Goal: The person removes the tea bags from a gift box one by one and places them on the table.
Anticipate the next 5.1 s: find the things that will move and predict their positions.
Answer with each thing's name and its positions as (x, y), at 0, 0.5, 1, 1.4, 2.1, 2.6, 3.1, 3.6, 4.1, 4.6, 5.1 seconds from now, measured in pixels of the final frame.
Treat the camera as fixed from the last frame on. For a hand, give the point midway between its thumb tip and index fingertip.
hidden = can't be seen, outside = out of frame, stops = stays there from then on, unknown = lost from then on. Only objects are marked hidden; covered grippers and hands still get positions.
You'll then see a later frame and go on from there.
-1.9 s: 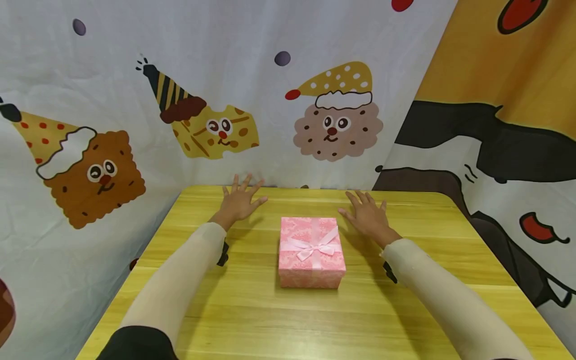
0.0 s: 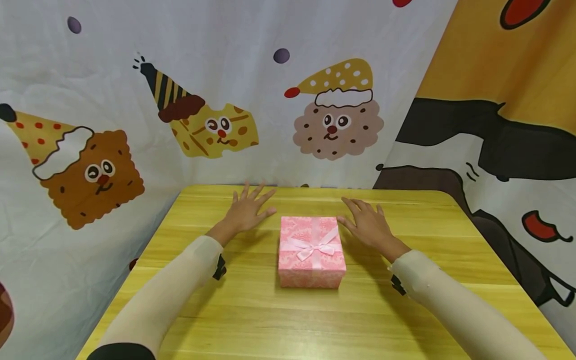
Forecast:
left hand: (277, 200) (280, 203) (288, 208) unknown
right hand: (342, 208) (342, 208) (341, 211) (340, 212) (338, 218) (334, 223) stops

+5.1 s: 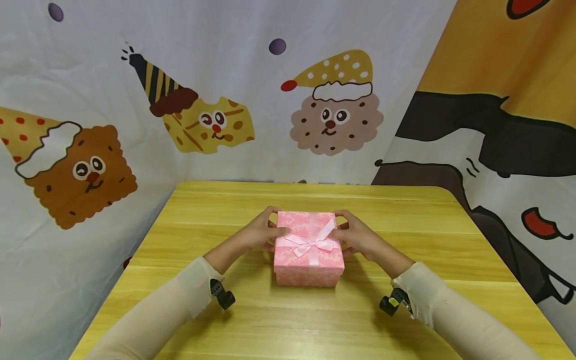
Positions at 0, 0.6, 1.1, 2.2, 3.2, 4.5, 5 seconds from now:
pink gift box lid with bow: (309, 241) (309, 235) (303, 230) (267, 224) (234, 224) (213, 231) (215, 237)
left hand: (287, 220) (287, 214) (282, 209) (246, 204) (215, 203) (197, 213) (199, 220)
right hand: (332, 224) (333, 218) (328, 213) (292, 207) (263, 207) (241, 226) (237, 226)

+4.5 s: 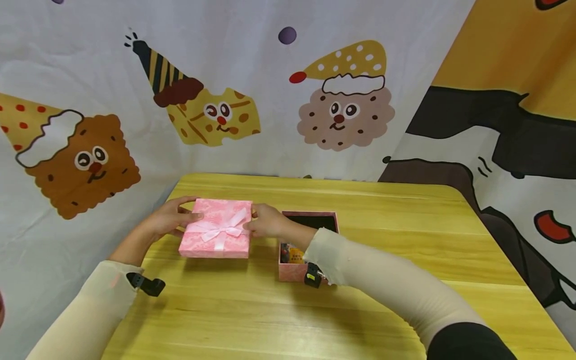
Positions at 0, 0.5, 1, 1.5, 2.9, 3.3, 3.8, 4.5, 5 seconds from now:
pink gift box lid with bow: (218, 227) (219, 233) (220, 238) (223, 243) stops
left hand: (201, 207) (203, 215) (205, 227) (207, 231) (203, 226) (209, 217) (220, 210) (238, 205) (256, 202)
right hand: (245, 222) (242, 222) (236, 224) (233, 230) (239, 226) (240, 224) (247, 219) (262, 210) (276, 205)

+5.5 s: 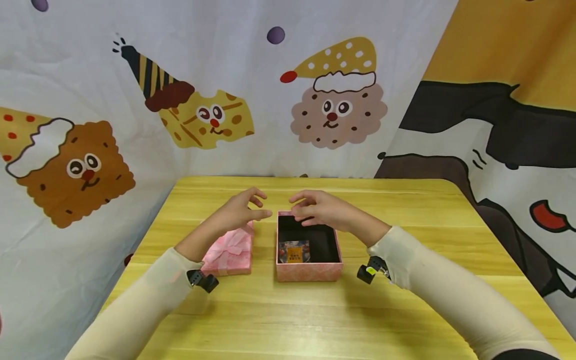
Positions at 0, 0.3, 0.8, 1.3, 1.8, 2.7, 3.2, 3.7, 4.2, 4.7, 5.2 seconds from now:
black tea bag with orange label: (294, 254) (294, 254) (294, 254) (294, 254) (294, 254) (294, 254) (294, 254) (294, 254) (292, 252) (293, 250) (294, 238)
left hand: (271, 207) (280, 208) (287, 214) (288, 220) stops
right hand: (292, 207) (302, 210) (308, 214) (313, 216) (314, 217) (302, 234) (303, 233) (302, 235) (295, 250) (292, 247) (293, 229)

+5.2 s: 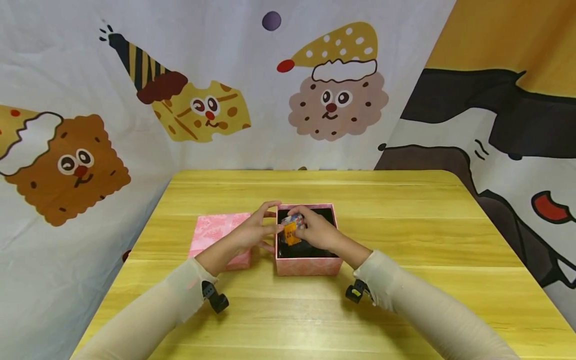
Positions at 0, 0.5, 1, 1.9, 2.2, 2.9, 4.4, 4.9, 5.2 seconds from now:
black tea bag with orange label: (292, 233) (296, 225) (312, 209) (342, 197) (348, 196) (355, 200) (357, 205) stops
right hand: (291, 224) (295, 214) (313, 197) (347, 184) (353, 184) (361, 187) (367, 193) stops

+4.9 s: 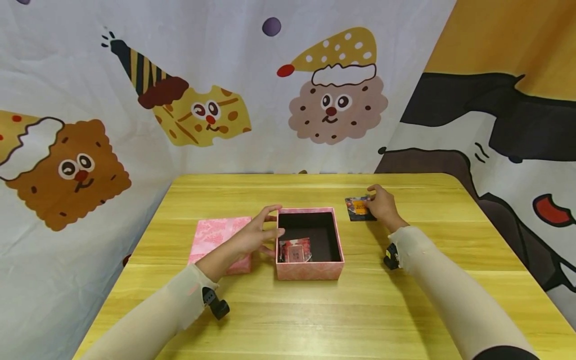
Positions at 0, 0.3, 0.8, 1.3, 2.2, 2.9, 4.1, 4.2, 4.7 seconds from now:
right hand: (369, 195) (369, 196) (367, 196) (364, 197) (348, 202) (338, 205) (322, 209) (318, 210) (295, 224)

